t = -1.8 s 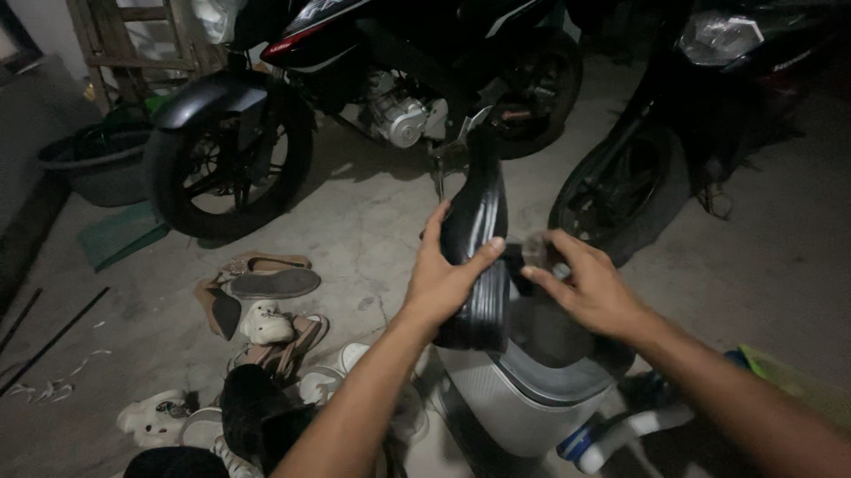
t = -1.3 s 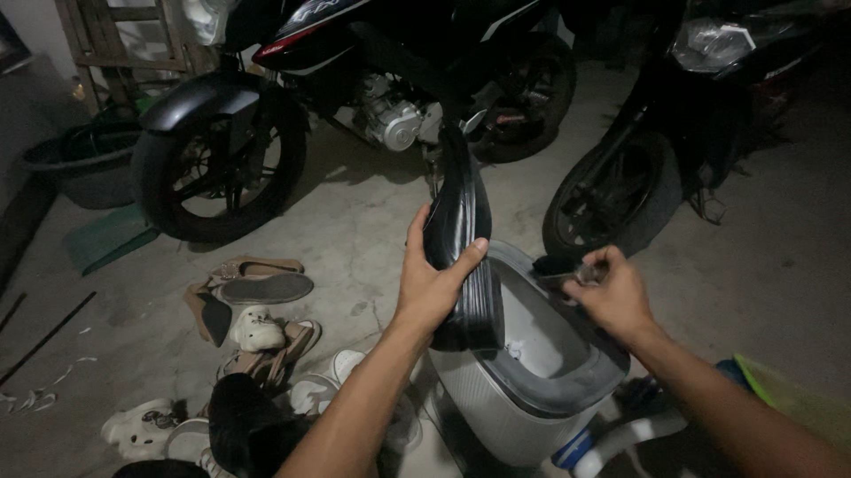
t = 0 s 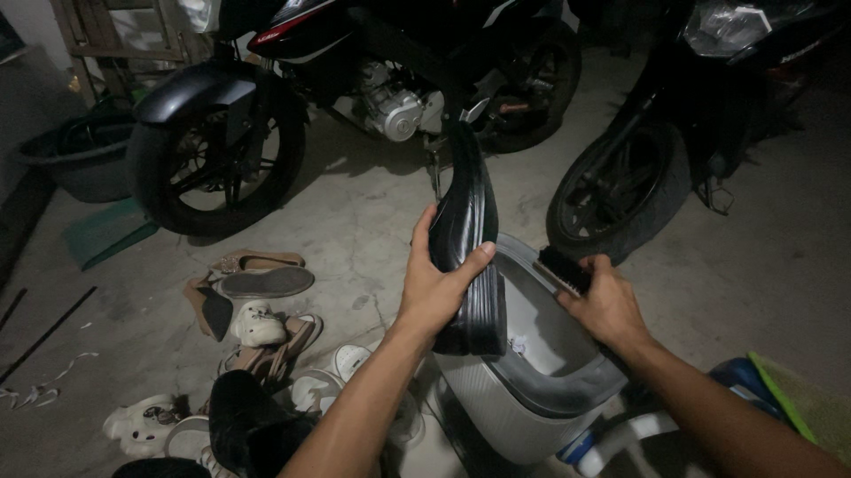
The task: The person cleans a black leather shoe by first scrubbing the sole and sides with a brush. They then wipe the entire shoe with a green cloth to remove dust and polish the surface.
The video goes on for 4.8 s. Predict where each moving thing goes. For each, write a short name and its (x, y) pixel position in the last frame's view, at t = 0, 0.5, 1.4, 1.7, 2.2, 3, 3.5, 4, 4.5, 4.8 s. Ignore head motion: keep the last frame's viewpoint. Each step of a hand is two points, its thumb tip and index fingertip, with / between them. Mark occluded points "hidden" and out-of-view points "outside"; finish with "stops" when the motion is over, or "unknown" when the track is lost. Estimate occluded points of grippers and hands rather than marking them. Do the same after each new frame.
black leather shoe: (469, 242) (490, 229) (569, 257) (614, 265) (700, 280) (634, 288) (586, 261) (524, 249) (529, 257) (540, 295)
black-bristled shoe brush: (562, 271) (536, 262) (476, 241) (476, 241) (476, 241) hidden hidden hidden hidden hidden
green cloth: (807, 405) (807, 405) (807, 405) (755, 341) (845, 383) outside hidden hidden hidden (626, 90)
left hand: (490, 249)/(429, 206) (519, 262)/(420, 188) (558, 280)/(525, 183) (604, 285)/(568, 199) (694, 296)/(651, 211) (632, 268)/(589, 183) (590, 267)/(553, 166) (514, 269)/(490, 165) (509, 284)/(490, 168) (520, 284)/(514, 187)
right hand: (561, 298)/(589, 264) (518, 234)/(530, 207) (643, 275)/(668, 244) (673, 347)/(701, 284) (759, 337)/(770, 318) (693, 290)/(689, 231) (641, 216)/(641, 152) (583, 172)/(578, 114) (568, 185)/(548, 147) (530, 257)/(510, 231)

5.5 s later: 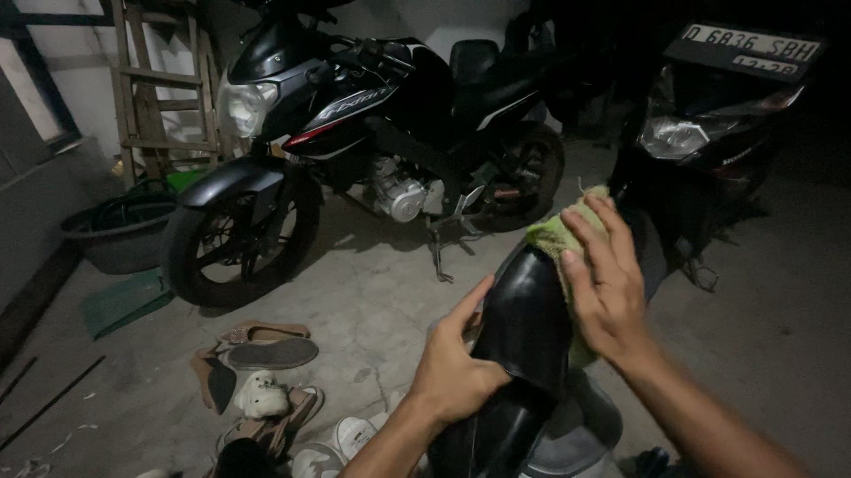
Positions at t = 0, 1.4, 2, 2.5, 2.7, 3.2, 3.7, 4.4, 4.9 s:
black leather shoe: (523, 352) (506, 294) (509, 337) (511, 378) (508, 359) (539, 316) (495, 284) (489, 227) (480, 256)
green cloth: (564, 235) (562, 264) (521, 290) (500, 290) (503, 299) (582, 278) (545, 244) (536, 219) (518, 241)
left hand: (503, 373)/(486, 275) (490, 281)/(482, 245) (532, 319)/(493, 243) (537, 354)/(485, 254) (536, 383)/(504, 280) (538, 338)/(506, 268) (457, 258)/(512, 261) (449, 217)/(468, 199) (429, 223)/(500, 223)
right hand: (569, 253)/(566, 214) (574, 281)/(538, 241) (543, 295)/(507, 273) (513, 319)/(482, 288) (514, 328)/(483, 308) (596, 247)/(590, 193) (560, 247)/(540, 197) (537, 189)/(528, 157) (532, 245)/(518, 192)

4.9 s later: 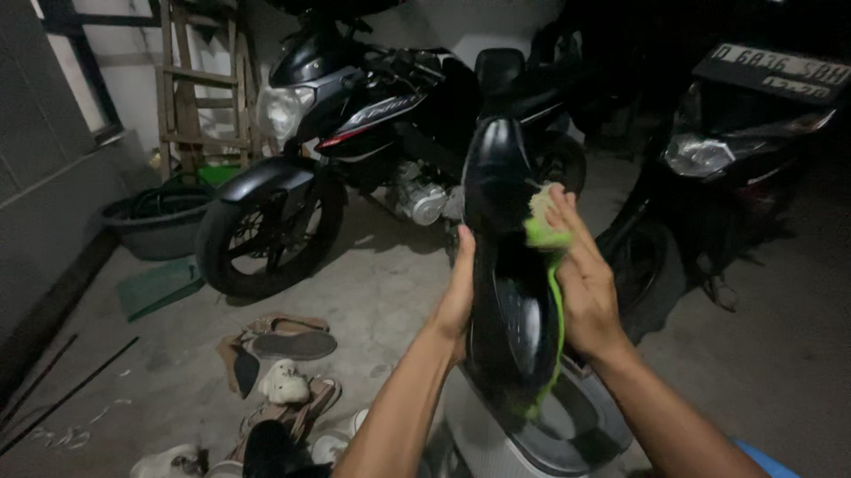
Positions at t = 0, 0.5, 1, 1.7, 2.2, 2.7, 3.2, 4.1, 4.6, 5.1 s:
black leather shoe: (509, 259) (469, 247) (478, 247) (472, 219) (481, 218) (489, 237) (504, 265) (531, 300) (547, 301) (511, 280)
green cloth: (549, 246) (541, 314) (594, 280) (574, 242) (569, 244) (561, 244) (554, 254) (576, 349) (580, 282) (544, 303)
left hand: (462, 224)/(530, 227) (411, 227)/(483, 219) (445, 227)/(475, 215) (455, 233)/(466, 209) (468, 246)/(485, 225) (502, 264)/(508, 258) (540, 306)/(536, 258) (532, 364)/(522, 250) (561, 369)/(524, 252) (561, 353)/(517, 251)
right hand: (563, 249)/(550, 198) (557, 282)/(530, 238) (557, 273)/(574, 228) (583, 278)/(604, 200) (580, 263)/(592, 187) (557, 272)/(574, 196) (549, 261)/(534, 202) (553, 270)/(546, 272) (587, 233)/(520, 227) (545, 231)/(506, 219)

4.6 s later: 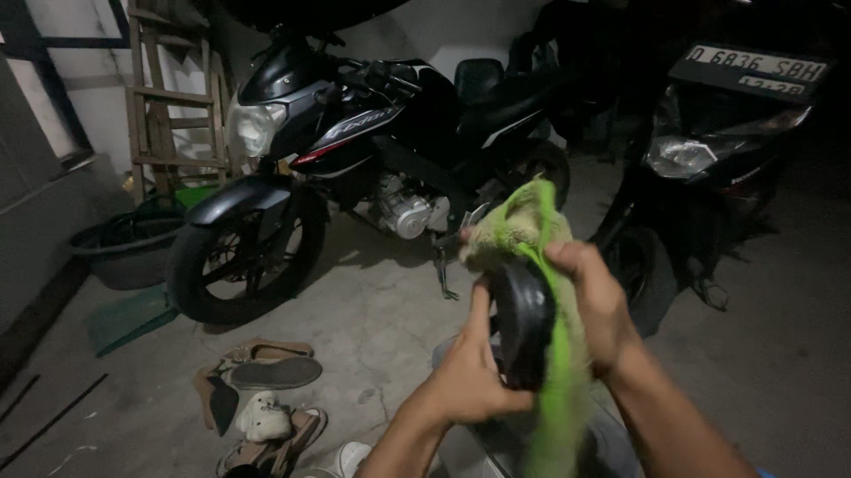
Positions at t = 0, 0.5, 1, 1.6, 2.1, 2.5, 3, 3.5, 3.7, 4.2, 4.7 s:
black leather shoe: (521, 319) (484, 297) (474, 293) (465, 296) (462, 263) (465, 258) (434, 235) (447, 250) (457, 270) (468, 285) (481, 292)
green cloth: (552, 299) (514, 324) (513, 327) (511, 365) (539, 260) (581, 280) (535, 302) (512, 312) (515, 325) (516, 333) (520, 314)
left hand: (539, 392)/(497, 268) (539, 373)/(490, 266) (532, 357)/(483, 248) (508, 366)/(494, 263) (478, 310)/(479, 290) (426, 317)/(422, 324) (446, 260)/(382, 251) (437, 314)/(448, 253) (460, 300)/(481, 264) (463, 327)/(437, 223) (493, 333)/(434, 228)
right hand: (555, 247)/(488, 243) (510, 248)/(471, 237) (509, 267)/(480, 237) (501, 276)/(478, 250) (530, 268)/(549, 217) (624, 211)/(601, 233) (530, 313)/(532, 262) (510, 273)/(511, 204) (510, 274)/(528, 199) (528, 289)/(498, 226) (533, 322)/(519, 249)

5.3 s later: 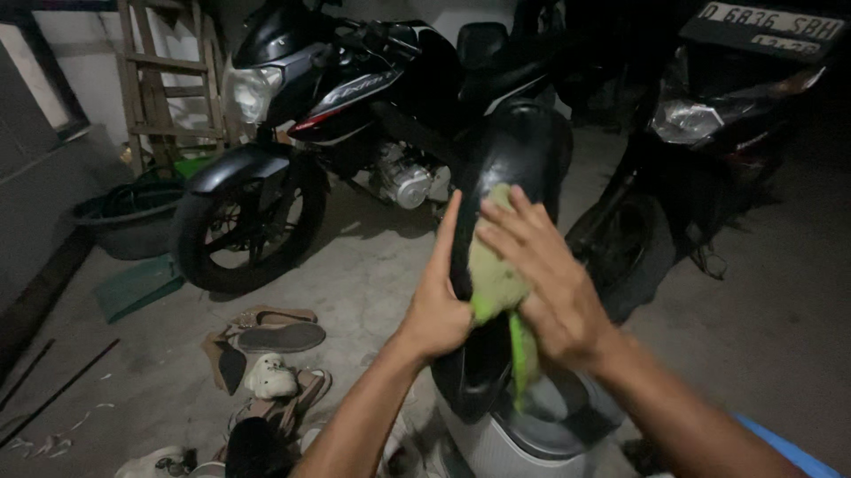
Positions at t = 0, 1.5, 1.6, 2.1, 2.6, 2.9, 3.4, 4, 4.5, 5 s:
black leather shoe: (485, 259) (519, 289) (512, 274) (417, 242) (412, 226) (448, 223) (441, 221) (461, 223) (463, 220) (451, 224)
green cloth: (497, 279) (577, 250) (563, 274) (482, 314) (515, 291) (603, 247) (548, 230) (521, 232) (583, 242) (495, 243)
left hand: (510, 294)/(460, 187) (503, 326)/(478, 219) (500, 315)/(464, 216) (404, 252)/(420, 233) (394, 224)/(404, 215) (319, 211)/(403, 189) (389, 233)/(425, 205) (428, 242)/(442, 228) (430, 243)/(444, 226) (442, 254)/(452, 253)
right hand: (526, 288)/(487, 225) (594, 213)/(623, 141) (569, 231)/(591, 161) (490, 302)/(460, 235) (465, 295)/(504, 210) (561, 245)/(563, 193) (548, 246)/(594, 166) (540, 252)/(544, 175) (607, 229)/(611, 156) (500, 264)/(489, 199)

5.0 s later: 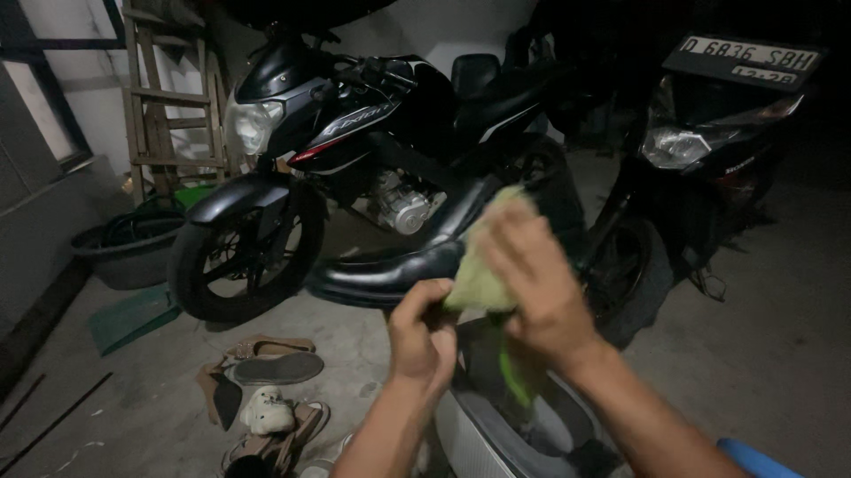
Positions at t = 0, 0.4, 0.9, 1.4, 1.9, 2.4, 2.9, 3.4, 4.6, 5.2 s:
black leather shoe: (445, 252) (460, 252) (445, 254) (450, 270) (462, 249) (463, 264) (425, 268) (466, 289) (453, 244) (446, 231)
green cloth: (488, 272) (511, 276) (474, 311) (517, 285) (550, 263) (523, 269) (480, 334) (498, 348) (506, 283) (563, 292)
left hand: (437, 282)/(446, 281) (469, 292)/(475, 283) (459, 292)/(451, 260) (486, 323)/(430, 232) (464, 296)/(458, 265) (499, 311)/(495, 274) (482, 328)/(472, 264) (503, 342)/(458, 231) (433, 277)/(439, 285) (381, 248)/(397, 237)
right hand: (493, 293)/(481, 230) (539, 289)/(515, 225) (478, 312)/(470, 266) (503, 310)/(482, 255) (556, 268)/(562, 198) (539, 275)/(523, 213) (492, 304)/(453, 244) (492, 264)/(471, 242) (505, 282)/(514, 224) (554, 245)/(578, 225)

